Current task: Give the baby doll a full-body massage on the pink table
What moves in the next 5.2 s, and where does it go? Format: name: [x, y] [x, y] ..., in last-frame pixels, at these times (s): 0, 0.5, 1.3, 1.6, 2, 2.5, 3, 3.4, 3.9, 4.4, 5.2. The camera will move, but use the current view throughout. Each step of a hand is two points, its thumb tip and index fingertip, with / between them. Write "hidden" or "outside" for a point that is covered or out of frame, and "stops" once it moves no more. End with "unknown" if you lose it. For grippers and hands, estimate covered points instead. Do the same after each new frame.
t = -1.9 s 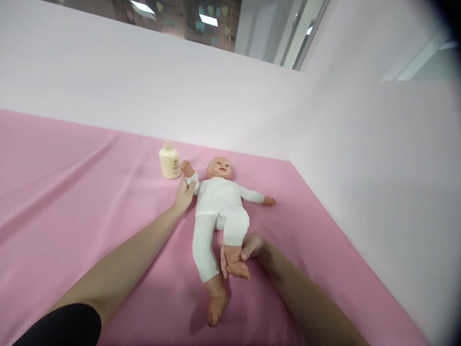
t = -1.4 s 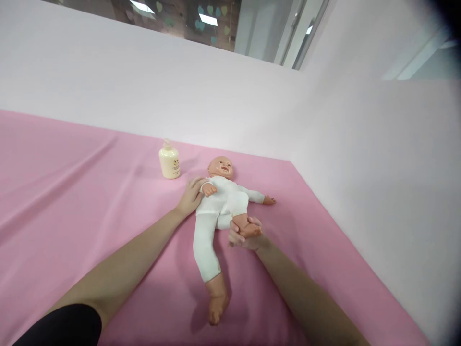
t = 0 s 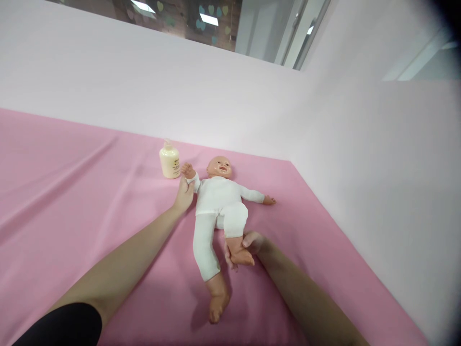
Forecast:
left hand: [192, 181]/[192, 174] [191, 180]/[190, 174] [205, 193]/[215, 188] [206, 194]/[216, 190] [207, 194]/[216, 190] [207, 194]/[216, 190] [207, 196]/[217, 191] [207, 196]/[217, 191] [207, 195]/[217, 191] [207, 196]/[217, 190] [191, 180]/[190, 173]
right hand: [244, 245]/[228, 256] [249, 258]/[231, 270] [242, 210]/[236, 222] [241, 211]/[234, 222] [240, 212]/[233, 224] [240, 211]/[232, 223] [239, 209]/[231, 222] [238, 211]/[230, 224] [237, 212]/[229, 224] [237, 212]/[229, 225] [244, 243]/[226, 253]

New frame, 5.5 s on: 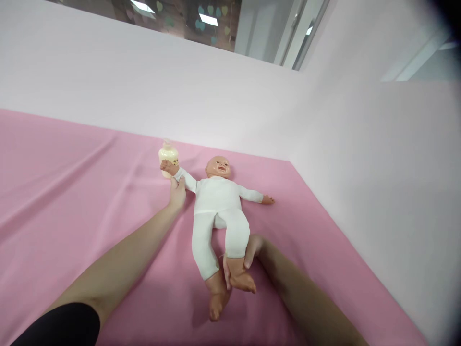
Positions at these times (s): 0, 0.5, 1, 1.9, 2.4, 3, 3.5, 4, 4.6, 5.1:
left hand: [183, 177]/[181, 176] [186, 177]/[184, 178] [204, 189]/[203, 179] [202, 194]/[214, 188] [202, 193]/[215, 189] [205, 194]/[215, 189] [202, 193]/[213, 185] [201, 189]/[207, 178] [201, 190]/[208, 180] [201, 190]/[209, 181]
right hand: [249, 267]/[230, 282] [245, 268]/[226, 272] [258, 232]/[243, 247] [242, 206]/[238, 221] [241, 207]/[237, 222] [238, 209]/[233, 225] [238, 215]/[228, 232] [241, 232]/[228, 245] [244, 243]/[231, 253] [246, 250]/[230, 259]

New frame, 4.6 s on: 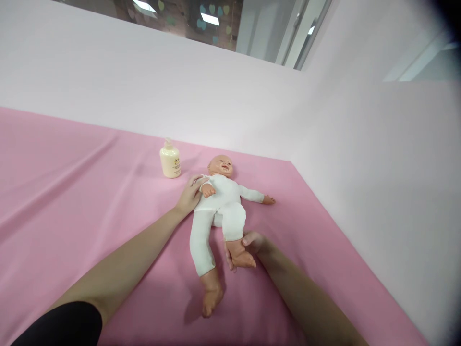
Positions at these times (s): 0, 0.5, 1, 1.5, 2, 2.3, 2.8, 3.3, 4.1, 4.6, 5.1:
left hand: [202, 189]/[209, 179] [202, 189]/[210, 181] [203, 192]/[214, 186] [206, 193]/[215, 188] [206, 192]/[216, 188] [206, 193]/[216, 188] [205, 193]/[216, 188] [206, 193]/[216, 189] [195, 182]/[192, 175] [204, 191]/[210, 182] [206, 193]/[214, 187]
right hand: [244, 243]/[231, 252] [246, 249]/[230, 258] [246, 220]/[236, 237] [242, 207]/[233, 220] [241, 210]/[231, 220] [240, 208]/[230, 221] [239, 209]/[229, 221] [238, 210]/[228, 221] [246, 251]/[229, 253] [253, 227]/[236, 233] [241, 206]/[232, 215]

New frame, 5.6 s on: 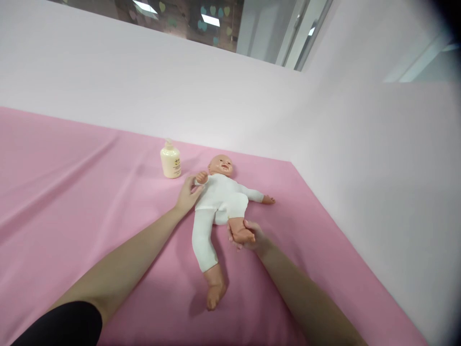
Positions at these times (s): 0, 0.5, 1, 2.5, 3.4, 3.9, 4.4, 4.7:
left hand: [203, 185]/[201, 177] [190, 177]/[190, 175] [205, 188]/[202, 177] [208, 193]/[210, 183] [199, 184]/[197, 177] [202, 192]/[212, 188] [200, 186]/[203, 177] [195, 182]/[193, 172]
right hand: [240, 218]/[228, 229] [250, 257]/[225, 249] [243, 226]/[225, 229] [239, 214]/[224, 220] [249, 248]/[226, 248] [239, 211]/[230, 217] [239, 228]/[222, 233] [246, 253]/[225, 259]

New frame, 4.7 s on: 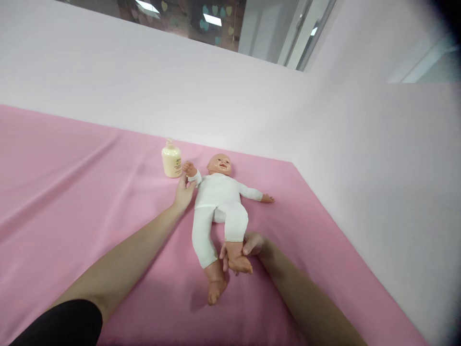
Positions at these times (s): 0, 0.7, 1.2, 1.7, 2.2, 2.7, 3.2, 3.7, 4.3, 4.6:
left hand: [196, 181]/[194, 172] [204, 191]/[214, 187] [205, 191]/[215, 188] [205, 191]/[213, 185] [194, 180]/[191, 172] [194, 181]/[192, 172] [203, 187]/[207, 179] [205, 191]/[214, 187] [205, 189]/[210, 182] [195, 181]/[193, 173]
right hand: [246, 253]/[225, 258] [245, 210]/[231, 213] [243, 208]/[230, 213] [242, 211]/[227, 213] [247, 246]/[228, 250] [250, 252]/[230, 257] [246, 213]/[233, 224] [241, 208]/[230, 214] [238, 213]/[227, 218] [238, 232]/[220, 234]

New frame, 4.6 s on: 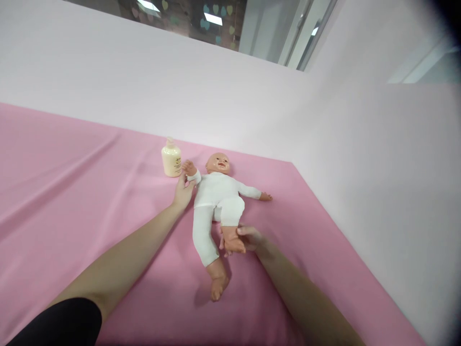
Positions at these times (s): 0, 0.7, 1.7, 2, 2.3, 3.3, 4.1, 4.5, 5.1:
left hand: [195, 180]/[193, 173] [197, 180]/[194, 172] [206, 190]/[213, 186] [196, 180]/[194, 173] [185, 175]/[183, 174] [209, 192]/[214, 185] stops
right hand: [238, 232]/[220, 233] [249, 232]/[229, 239] [240, 208]/[228, 215] [244, 236]/[223, 243] [246, 254]/[227, 258] [244, 208]/[231, 215] stops

